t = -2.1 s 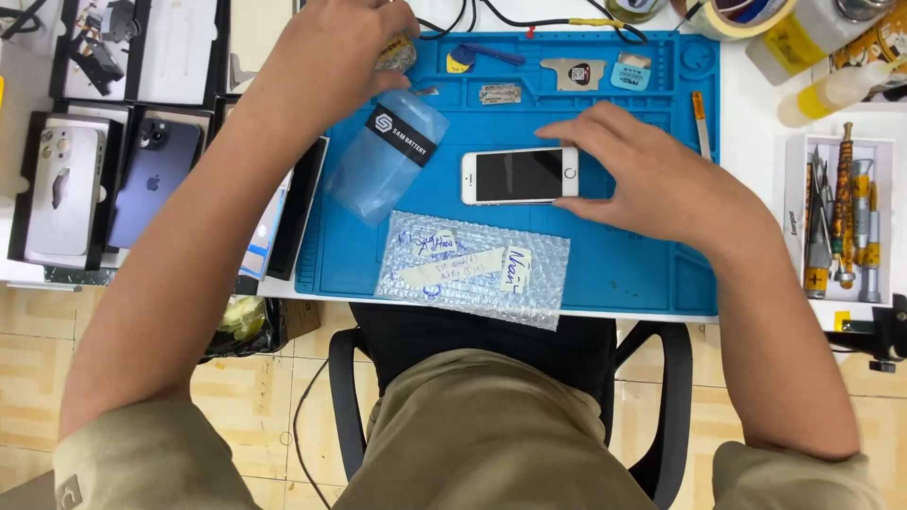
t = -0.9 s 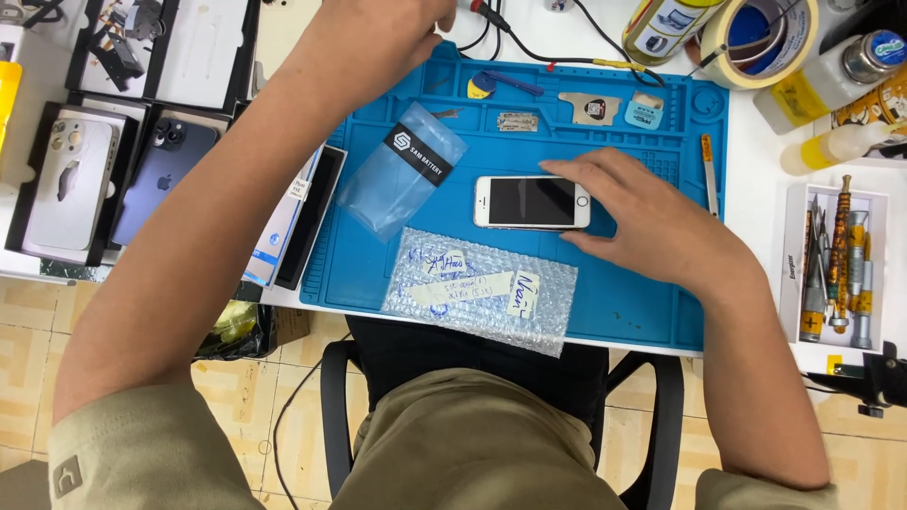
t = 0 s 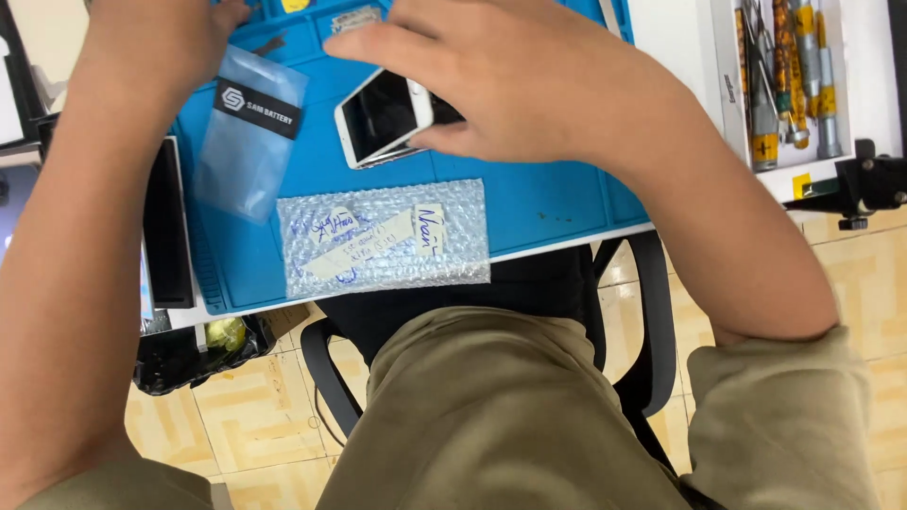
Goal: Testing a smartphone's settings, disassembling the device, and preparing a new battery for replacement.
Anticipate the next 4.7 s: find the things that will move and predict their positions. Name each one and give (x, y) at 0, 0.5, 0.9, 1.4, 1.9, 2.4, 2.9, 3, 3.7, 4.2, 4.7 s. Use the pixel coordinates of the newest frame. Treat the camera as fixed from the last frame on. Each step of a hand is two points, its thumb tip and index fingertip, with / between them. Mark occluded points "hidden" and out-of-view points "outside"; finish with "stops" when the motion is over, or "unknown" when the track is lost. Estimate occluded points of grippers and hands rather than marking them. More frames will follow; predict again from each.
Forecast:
white smartphone: (388, 119) (378, 119) (376, 118) (377, 117) (374, 118) (377, 108) (351, 92) (350, 91) (365, 104) stops
small metal bracket: hidden hidden hidden hidden (443, 152) (443, 152) (429, 132) (427, 130) (440, 106) (425, 72) (425, 73)
translucent purple film: hidden hidden hidden hidden hidden (493, 53) (522, 61) stops
right hand: (422, 129)/(344, 44) (394, 130)/(291, 33) (389, 132)/(292, 39) (398, 122)/(310, 42) (401, 124)/(306, 41) (440, 93)/(430, 51) (446, 132)/(438, 115) (443, 130)/(433, 113) (446, 94)/(449, 80) (435, 72)/(432, 55) (438, 72)/(436, 54)

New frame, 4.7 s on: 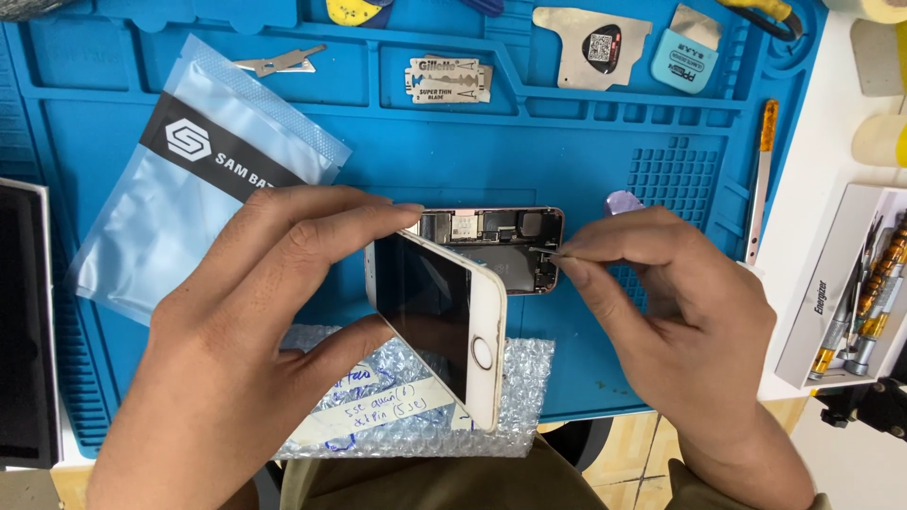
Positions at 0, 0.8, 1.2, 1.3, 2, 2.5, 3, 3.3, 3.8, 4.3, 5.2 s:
white smartphone: (456, 286) (457, 290) (457, 290) (455, 289) (456, 295) (463, 302) (463, 371) (448, 414) (448, 414) (448, 414) (482, 398)
small metal bracket: (546, 251) (531, 246) (590, 246) (617, 231) (536, 243) (638, 207) (702, 346) hidden (176, 133) hidden hidden
tape-wrapped gray weight: (31, 7) (31, 7) (31, 7) (31, 7) (31, 7) (31, 7) (31, 7) hidden hidden hidden outside
left hand: (393, 333)/(412, 212) (393, 336)/(405, 218) (391, 341)/(406, 218) (390, 342)/(406, 218) (394, 340)/(406, 221) (410, 351)/(421, 241) (407, 418)/(407, 333) (257, 200)/(198, 90) outside (144, 24)/(172, 9) (263, 117)/(244, 19)
right hand: (571, 267)/(580, 246) (562, 262)/(567, 249) (617, 248)/(627, 236) (643, 236)/(648, 227) (563, 269)/(574, 255) (650, 222)/(685, 210) (713, 362)/(751, 352) unknown

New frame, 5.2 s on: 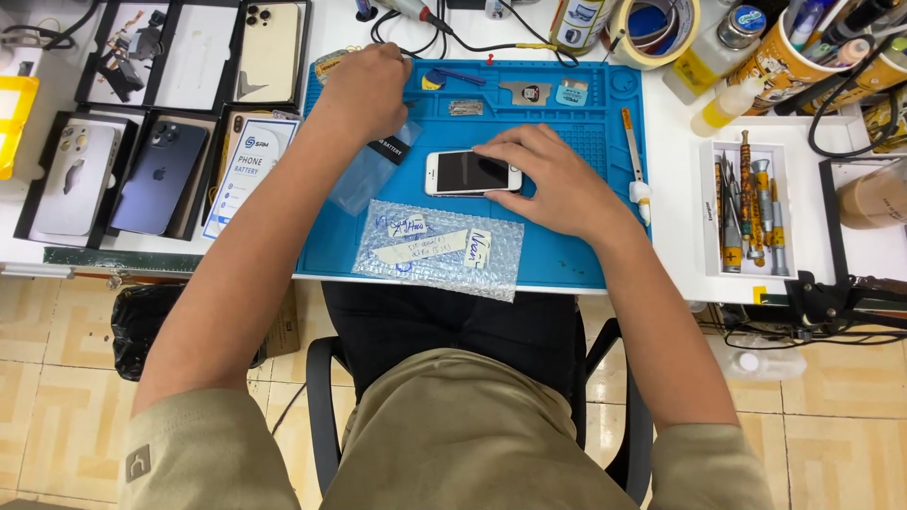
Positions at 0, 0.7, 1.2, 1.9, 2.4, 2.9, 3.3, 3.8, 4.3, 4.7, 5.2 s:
white smartphone: (473, 171) (479, 160) (476, 159) (462, 148) (458, 149) (459, 150) (461, 146) (469, 148) (474, 144) (474, 158) (472, 165)
left hand: (403, 101)/(403, 73) (450, 209)/(472, 119) (450, 189)/(462, 128) (435, 168)/(446, 117) (430, 172)/(442, 116) (431, 174)/(441, 117) (434, 165)/(445, 114) (445, 168)/(454, 112) (447, 175)/(466, 114) (437, 181)/(457, 130) (431, 190)/(452, 145)
right hand: (492, 196)/(477, 146) (480, 185)/(487, 103) (519, 130)/(516, 112) (507, 149)/(505, 140) (504, 152)/(501, 144) (506, 154)/(501, 144) (489, 166)/(494, 141) (494, 155)/(504, 127) (490, 162)/(485, 123) (500, 181)/(489, 136) (486, 196)/(471, 144)

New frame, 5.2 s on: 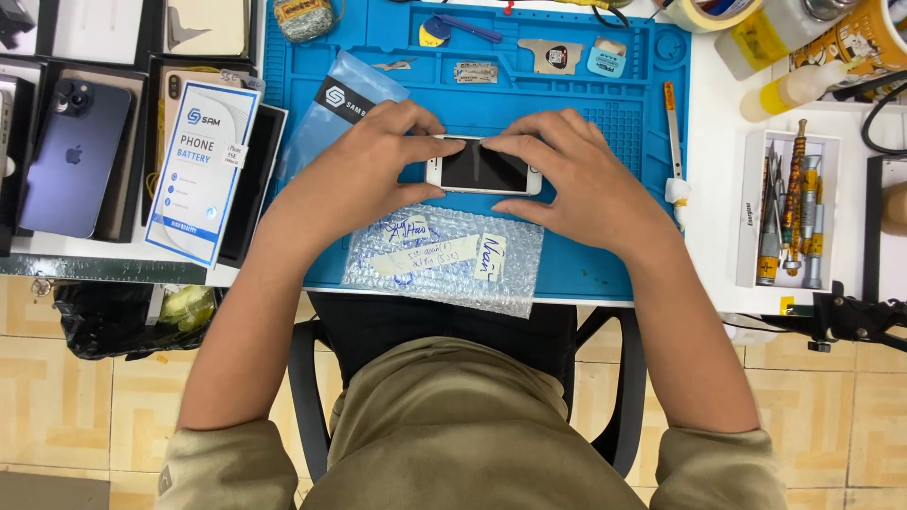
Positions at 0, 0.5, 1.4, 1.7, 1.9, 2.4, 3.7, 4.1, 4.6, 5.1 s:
white smartphone: (483, 166) (506, 171) (507, 190) (501, 192) (496, 197) (526, 176) (535, 201) (544, 196) (529, 217) (548, 217)
thin yellow rubber band: hidden hidden hidden hidden hidden hidden (437, 108) (440, 161) (439, 145) (545, 159)
left hand: (433, 198)/(460, 142) (459, 208)/(503, 125) (508, 209)/(481, 117) (508, 221)/(458, 114) (500, 226)/(448, 122) (389, 39)/(370, 17) (396, 88)/(405, 98) (428, 152)/(422, 132) (437, 121)/(429, 126) (536, 148)/(538, 116)
right hand: (501, 209)/(487, 146) (507, 200)/(509, 132) (508, 230)/(496, 162) (508, 239)/(496, 168) (513, 238)/(508, 140) (548, 181)/(524, 149) (550, 198)/(536, 170) (555, 189)/(541, 164) (536, 206)/(525, 189) (561, 205)/(535, 162)

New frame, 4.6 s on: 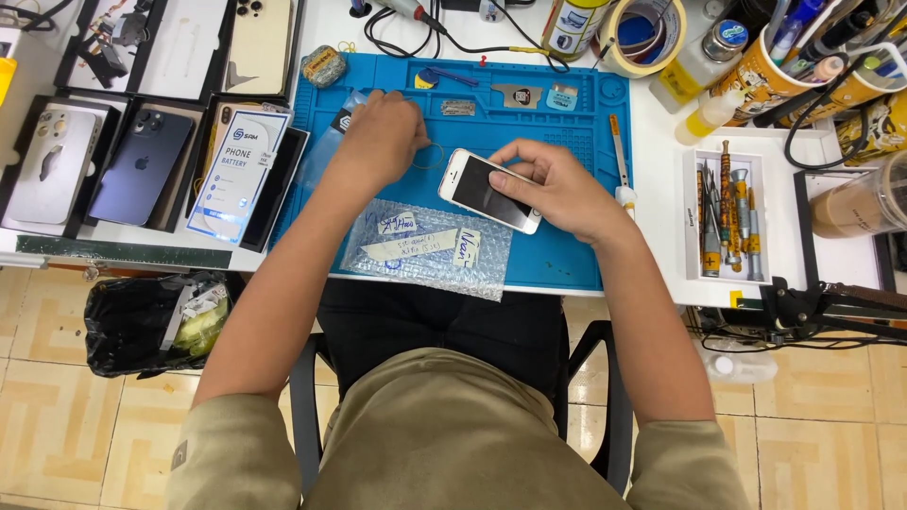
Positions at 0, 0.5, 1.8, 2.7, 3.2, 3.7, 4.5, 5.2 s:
white smartphone: (490, 191) (501, 185) (531, 196) (542, 148) (556, 142) (547, 252) (460, 199) hidden
labeled bubble wrap pouch: (428, 248) (428, 248) (428, 248) (428, 248) (434, 237) (432, 233) (443, 190) (469, 184)
thin yellow rubber band: (429, 156) (494, 137) (529, 177) (546, 163) (562, 146) (531, 248) hidden hidden
left hand: (427, 137)/(421, 142) (486, 129)/(486, 106) (502, 114)/(539, 149) (564, 226)/(530, 143) (452, 283)/(485, 186) (454, 278)/(477, 189) (473, 242)/(426, 135) (464, 220)/(453, 185)
right hand: (493, 179)/(488, 172) (507, 170)/(491, 146) (517, 186)/(529, 161) (559, 122)/(549, 128) (568, 135)/(561, 118) (532, 246)/(518, 208) (464, 188)/(482, 153) (473, 133)/(471, 102)

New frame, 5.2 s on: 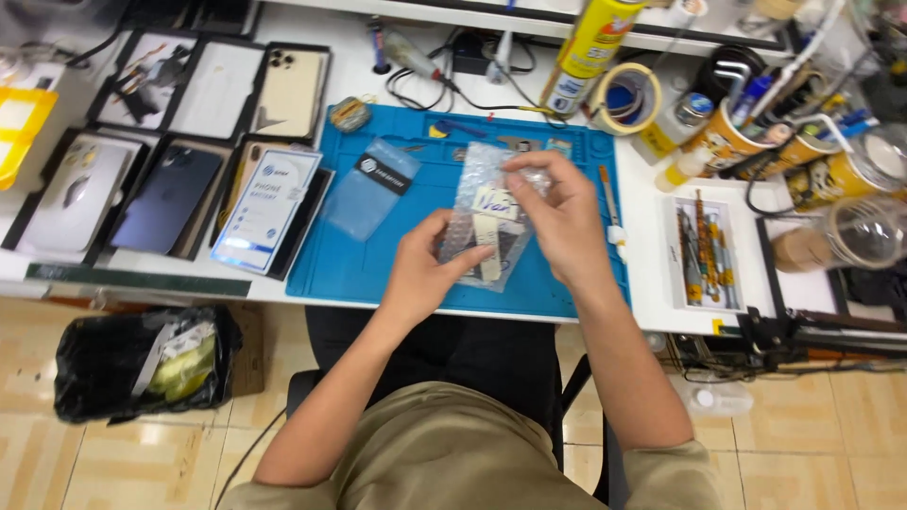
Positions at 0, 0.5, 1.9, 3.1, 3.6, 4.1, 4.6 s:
labeled bubble wrap pouch: (489, 220) (493, 231) (514, 237) (516, 302) (504, 315) (571, 235) (607, 320)
thin yellow rubber band: hidden hidden hidden (496, 200) (486, 242) (515, 331) (502, 342)
left hand: (491, 249)/(480, 219) (485, 259)/(469, 225) (352, 94)/(340, 62) (491, 216)/(494, 190) (471, 241)/(468, 220) (493, 412)/(511, 412) (426, 320)/(439, 352)
right hand: (505, 174)/(505, 149) (507, 203)/(493, 185) (532, 203)/(496, 200) (524, 262)/(506, 189) (507, 258)/(498, 248) (607, 194)/(587, 197) (640, 238)/(594, 252)

